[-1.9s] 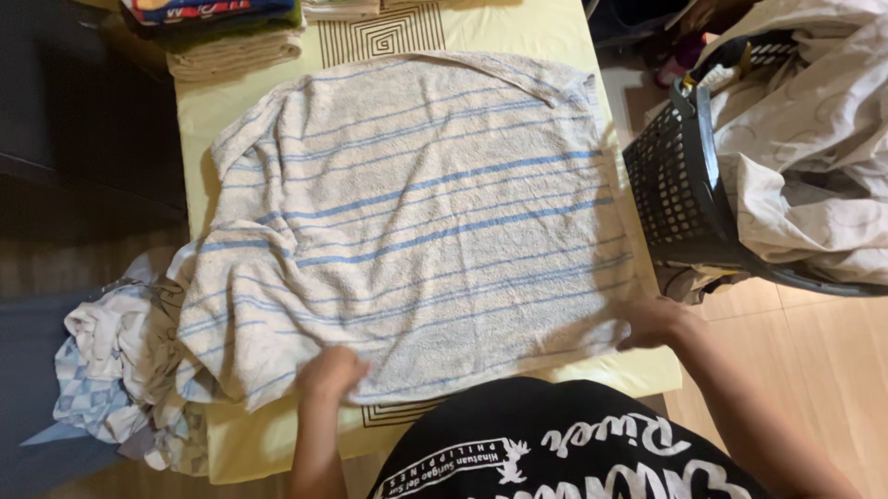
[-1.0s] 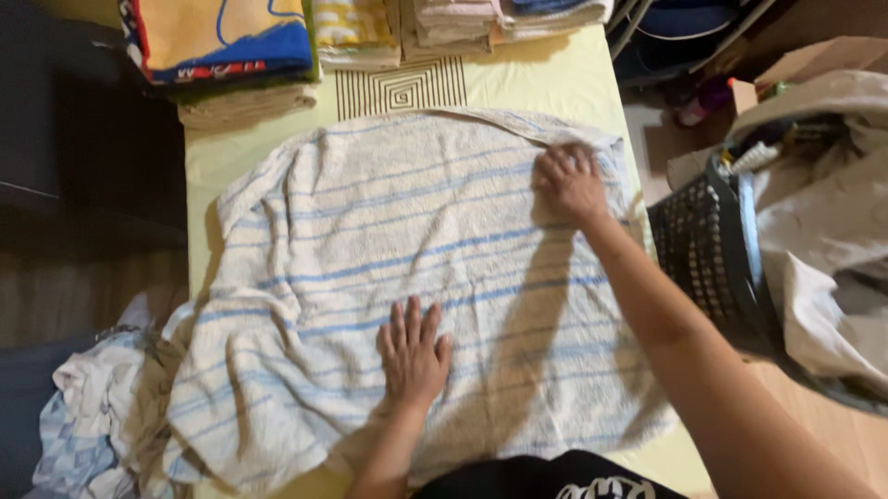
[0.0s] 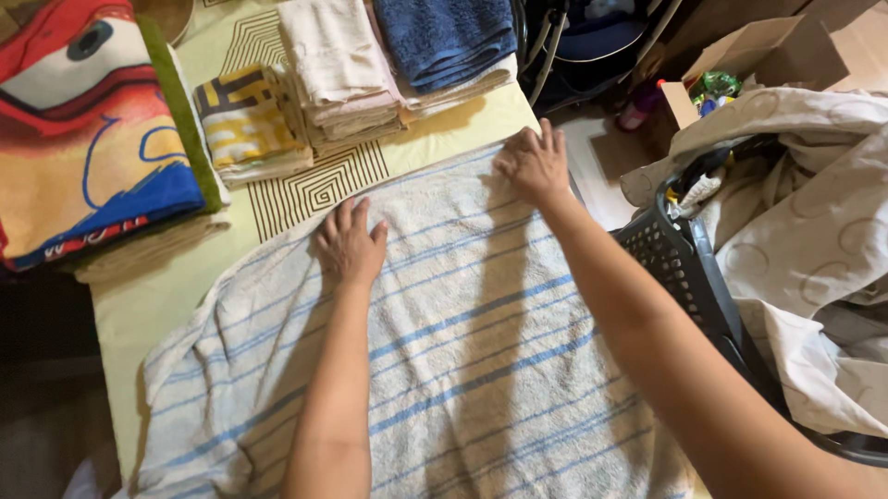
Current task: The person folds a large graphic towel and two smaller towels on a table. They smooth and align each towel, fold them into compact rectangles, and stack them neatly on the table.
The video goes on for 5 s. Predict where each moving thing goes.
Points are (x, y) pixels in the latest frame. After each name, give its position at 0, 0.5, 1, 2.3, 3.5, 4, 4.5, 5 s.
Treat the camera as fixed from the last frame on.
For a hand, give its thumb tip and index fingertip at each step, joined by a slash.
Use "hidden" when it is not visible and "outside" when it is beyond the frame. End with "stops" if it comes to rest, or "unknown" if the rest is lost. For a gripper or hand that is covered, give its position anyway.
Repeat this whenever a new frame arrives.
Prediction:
white towel with blue stripes: (405, 358) (405, 362) (405, 376) (383, 404) (376, 408) (370, 424) (372, 402) (382, 384)
left hand: (384, 223)/(362, 199) (381, 222)/(359, 193) (366, 406)/(336, 378) outside/(368, 497) outside/(383, 478) (323, 443)/(293, 414) (180, 397)/(167, 383) (101, 346)/(91, 348)
right hand: (498, 168)/(505, 140) (496, 183)/(506, 149) (554, 381)/(554, 344) (591, 446)/(595, 403) (525, 394)/(515, 358) (511, 337)/(508, 300) (508, 323)/(511, 286) (483, 388)/(477, 349)

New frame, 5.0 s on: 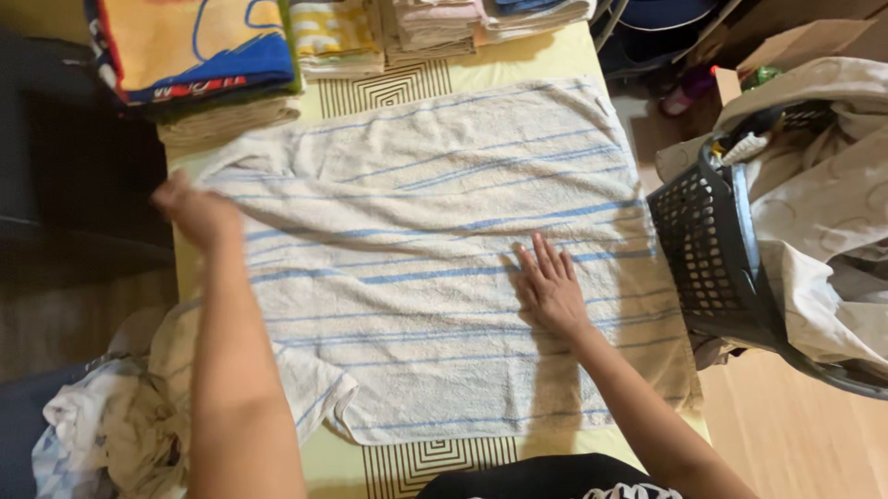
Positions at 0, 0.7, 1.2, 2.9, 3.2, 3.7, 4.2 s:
white towel with blue stripes: (430, 263) (417, 265) (437, 252) (475, 270) (454, 274) (426, 280) (411, 273)
left hand: (191, 182)/(180, 184) (391, 344)/(366, 314) (451, 215)/(452, 207) unknown
right hand: (521, 282)/(522, 246) (518, 148)/(521, 118) (595, 304)/(603, 277) (751, 412)/(750, 400) (665, 446)/(659, 434) (522, 418)/(513, 411) (578, 294)/(567, 286)

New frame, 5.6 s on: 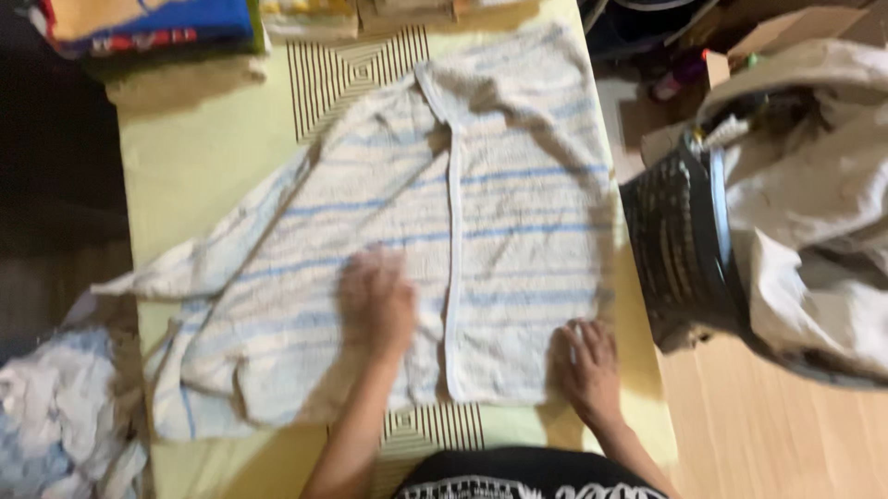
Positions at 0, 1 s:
left hand: (406, 283)/(402, 257) (248, 394)/(210, 385)
right hand: (568, 355)/(570, 323) (503, 410)/(490, 376)

